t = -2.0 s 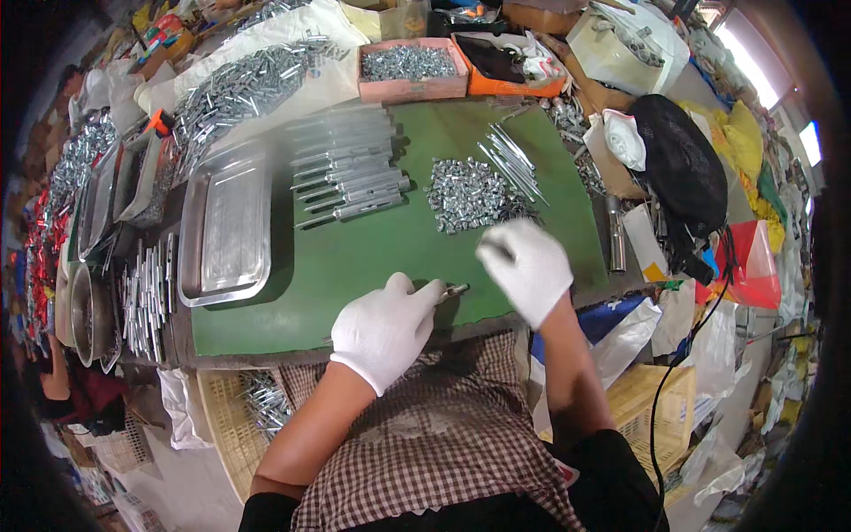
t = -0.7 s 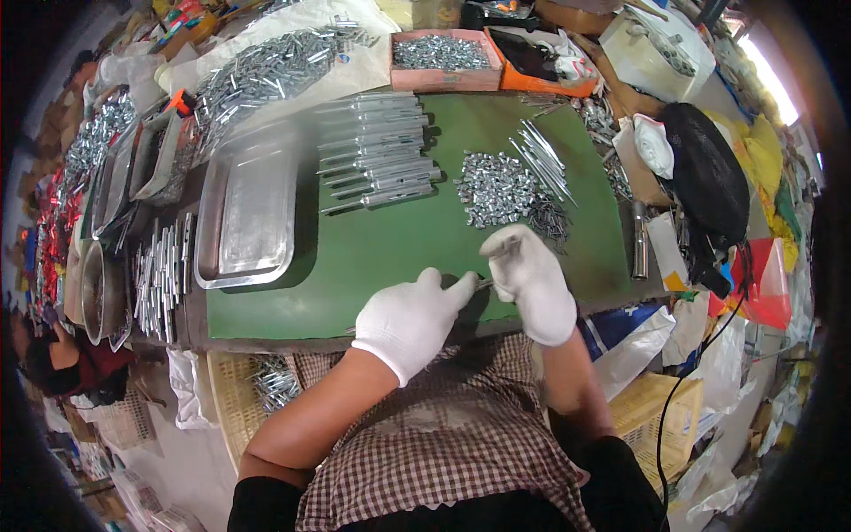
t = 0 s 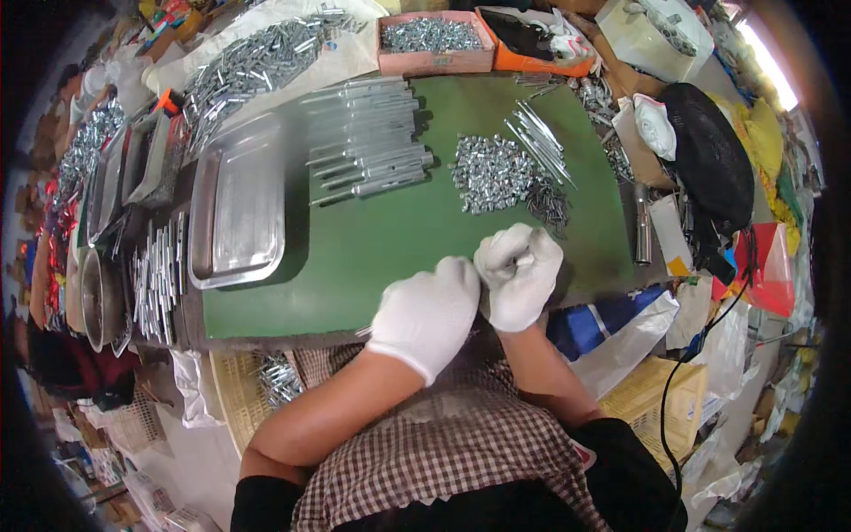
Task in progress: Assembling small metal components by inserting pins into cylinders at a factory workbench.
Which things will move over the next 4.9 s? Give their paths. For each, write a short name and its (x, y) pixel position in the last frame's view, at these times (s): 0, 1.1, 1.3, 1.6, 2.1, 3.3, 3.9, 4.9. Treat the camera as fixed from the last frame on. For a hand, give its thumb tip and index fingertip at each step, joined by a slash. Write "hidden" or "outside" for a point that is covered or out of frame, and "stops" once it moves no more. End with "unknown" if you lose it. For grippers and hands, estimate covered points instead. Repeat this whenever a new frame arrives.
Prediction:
steel cylinder with rod: (376, 188) (377, 194) (364, 225) (433, 270) (426, 284) (436, 290) (440, 293) (433, 293)
steel cylinder with rod: (383, 173) (385, 173) (392, 190) stops
small dark metal hand tool: (513, 261) (529, 248) (530, 248) (494, 245) (490, 257) (483, 280) (520, 238) (483, 283)
left hand: (456, 293)/(457, 270) (391, 200)/(384, 183) (378, 228)/(373, 209) (433, 283)/(440, 254) (429, 294)/(450, 267) (443, 300)/(449, 282) stops
right hand: (519, 232)/(498, 263) (512, 251)/(494, 242) (513, 248)/(490, 237) (483, 248)/(465, 243) (473, 262)/(481, 278) (477, 285)/(476, 272) (511, 243)/(507, 234) (478, 290)/(477, 279)

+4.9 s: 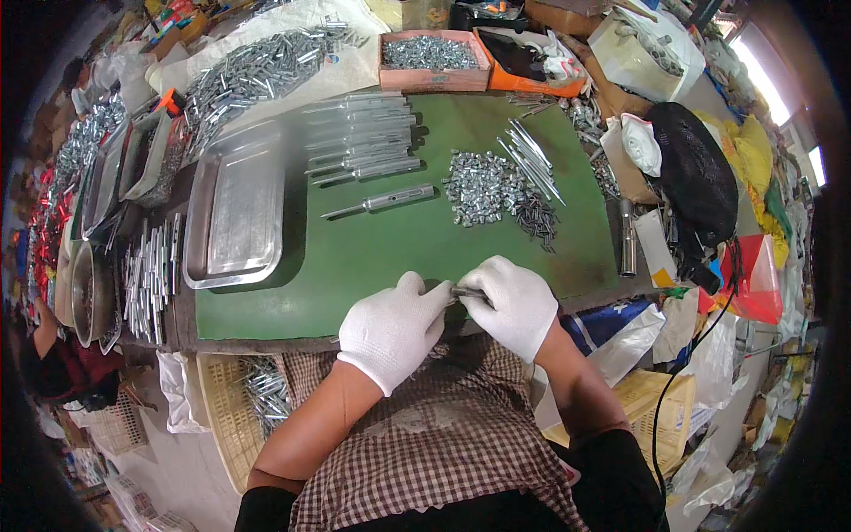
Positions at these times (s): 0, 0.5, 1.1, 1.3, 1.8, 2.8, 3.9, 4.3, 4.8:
steel cylinder with rod: (425, 301) (428, 304) (416, 317) (424, 305) (409, 307) (429, 301) (438, 300) (249, 437) hidden
small dark metal hand tool: (473, 293) (495, 268) (485, 290) (501, 265) (478, 287) hidden hidden hidden (521, 264)
thick polished steel bar: (628, 238) (628, 238) (628, 238) (628, 238) (628, 238) (497, 321) (615, 264) (623, 250) (623, 250)
left hand: (437, 310)/(441, 291) (431, 312)/(445, 292) (436, 315)/(432, 303) (445, 301)/(441, 291) (436, 311)/(431, 290) (448, 304)/(447, 290) (458, 302)/(448, 292) (266, 422)/(255, 416) (388, 209)/(382, 189)
right hand: (469, 300)/(468, 288) (484, 258)/(479, 276) (476, 271)/(471, 296) (518, 226)/(488, 270) (457, 289)/(457, 287) (508, 349)/(512, 299) (606, 255)/(622, 228) (541, 248)/(535, 222) (515, 265)/(513, 241)

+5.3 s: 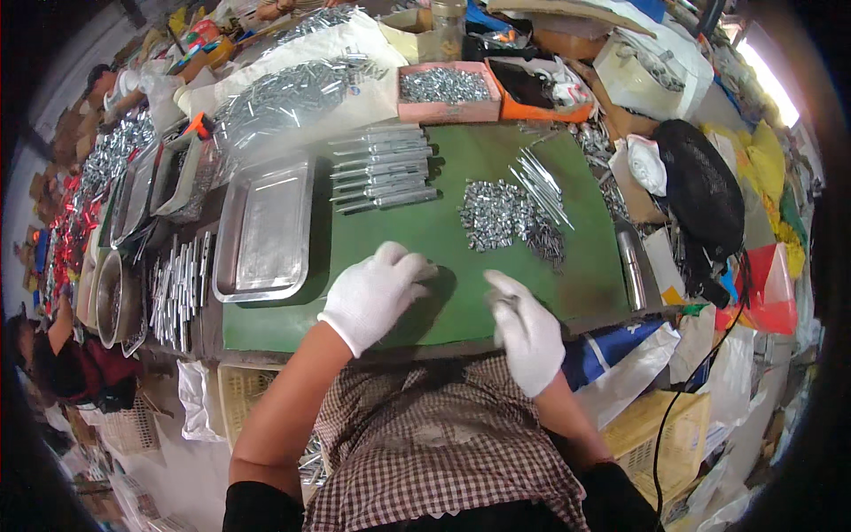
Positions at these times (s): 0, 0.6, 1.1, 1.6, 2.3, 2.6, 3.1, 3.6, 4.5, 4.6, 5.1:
steel cylinder with rod: (396, 277) (430, 314) (440, 314) (451, 317) (451, 319) (448, 319) (450, 319) (447, 318) (444, 322) (443, 321) (435, 318)
small dark metal hand tool: (509, 301) (496, 298) (498, 297) (504, 178) (496, 311) (509, 296) (514, 263) (491, 308) (520, 278) (516, 286) (510, 290)
left hand: (422, 290)/(417, 266) (433, 322)/(453, 301) (438, 321)/(451, 302) (452, 323)/(462, 307) (454, 325)/(461, 307) (453, 325)/(460, 307) (452, 326)/(461, 308) (455, 325)/(459, 312) (453, 326)/(463, 309) (453, 328)/(459, 315) (467, 319)/(461, 309)
right hand: (499, 307)/(492, 279) (479, 307)/(478, 308) (483, 309)/(481, 300) (504, 183)/(504, 175) (480, 314)/(484, 304) (497, 296)/(497, 284) (506, 270)/(507, 262) (484, 316)/(488, 306) (541, 250)/(510, 289) (524, 262)/(495, 299) (532, 253)/(505, 296)

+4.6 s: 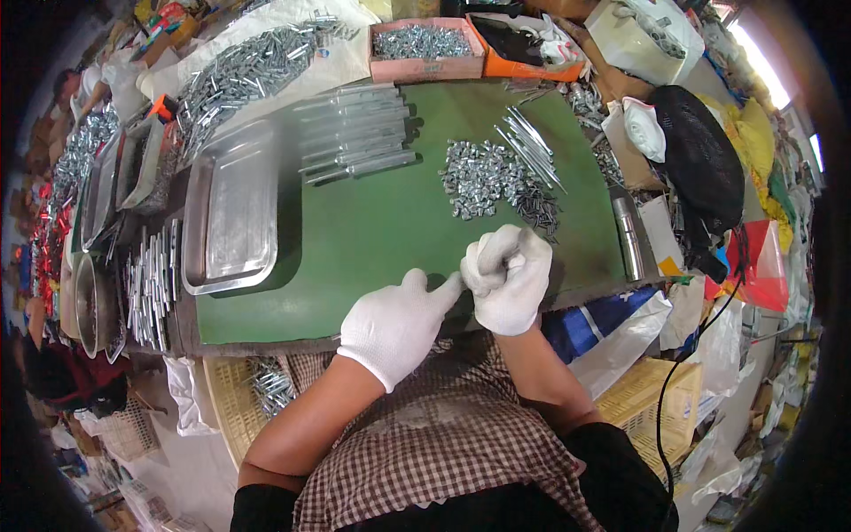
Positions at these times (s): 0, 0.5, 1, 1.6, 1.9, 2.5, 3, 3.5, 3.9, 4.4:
steel cylinder with rod: (428, 299) (420, 294) (252, 425) hidden hidden hidden hidden hidden hidden hidden
steel cylinder with rod: (372, 165) (372, 165) (372, 165) (371, 168) (383, 225) (408, 290) (413, 297) (424, 295) (426, 294) (432, 296)
small dark metal hand tool: (508, 259) (501, 263) (536, 268) (539, 250) (520, 254) (484, 265) (483, 275) (499, 276) (504, 278) (486, 196)
left hand: (440, 305)/(445, 289) (454, 294)/(447, 282) (273, 407)/(264, 392) (385, 172)/(375, 157) (395, 238)/(389, 222) (428, 307)/(431, 267) (427, 312)/(436, 269) (425, 305)/(439, 283) (428, 303)/(439, 280) (435, 300)/(445, 284)
right hand: (517, 233)/(485, 273) (525, 221)/(496, 269) (546, 238)/(524, 224) (522, 250)/(505, 244) (509, 258)/(491, 245) (472, 273)/(464, 273) (462, 288)/(467, 283) (476, 289)/(477, 277) (479, 291)/(476, 279) (483, 200)/(480, 191)

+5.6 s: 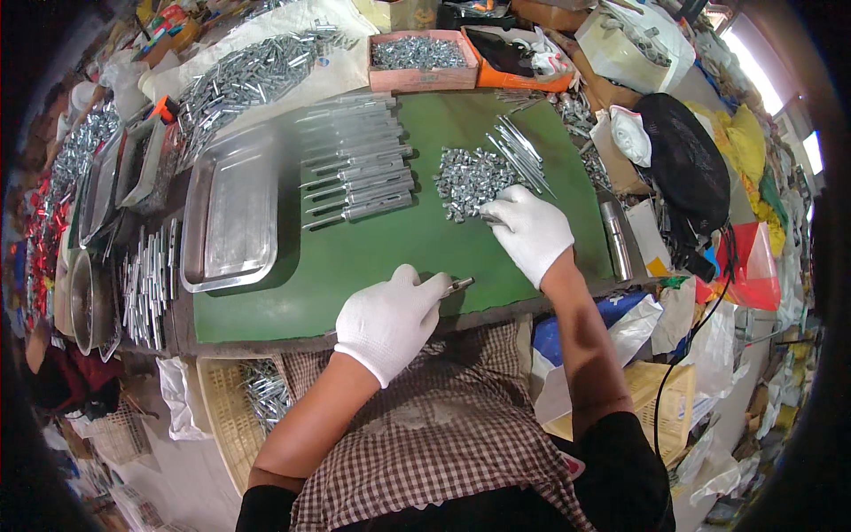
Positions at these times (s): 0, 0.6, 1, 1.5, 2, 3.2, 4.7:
steel cylinder with rod: (428, 297) (424, 296) (422, 297) (422, 299) (413, 313) (426, 301) (427, 305)
small dark metal hand tool: (495, 219) (470, 284) (474, 285) (501, 251) (491, 276) (482, 284) (484, 287)
right hand: (494, 222)/(489, 214) (464, 291)/(465, 279) (463, 290)/(470, 279) (504, 232)/(490, 265) (512, 239)/(479, 283) (466, 288)/(466, 270) (470, 295)/(470, 281)

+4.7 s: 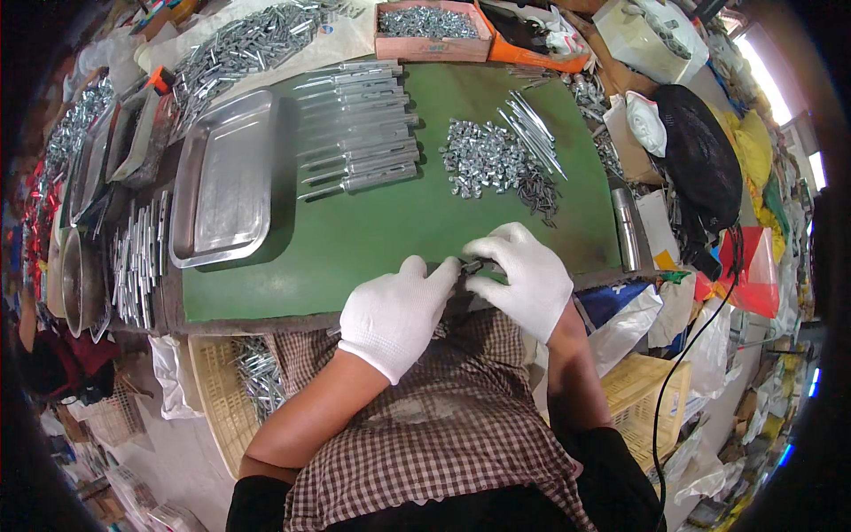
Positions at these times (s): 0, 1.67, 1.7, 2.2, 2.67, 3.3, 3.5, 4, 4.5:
steel cylinder with rod: (367, 180) (367, 180) (367, 180) (367, 180) (367, 180) (367, 180) (367, 184) (400, 238) (422, 263)
small dark metal hand tool: (489, 267) (501, 267) (504, 263) (511, 253) (533, 239) (528, 246) (536, 226) (484, 241) (494, 247)
left hand: (444, 291)/(447, 264) (440, 296)/(463, 263) (440, 295)/(464, 261) (444, 291)/(458, 267) (461, 275)/(458, 252) (325, 258)/(329, 237) (387, 192)/(391, 175) (405, 245)/(410, 222) (428, 275)/(442, 243)
right hand: (474, 276)/(476, 261) (490, 267)/(485, 252) (491, 262)/(489, 247) (520, 223)/(499, 259) (560, 212)/(524, 252) (529, 215)/(505, 204) (519, 222)/(498, 213) (475, 243)/(457, 226) (471, 251)/(470, 258)

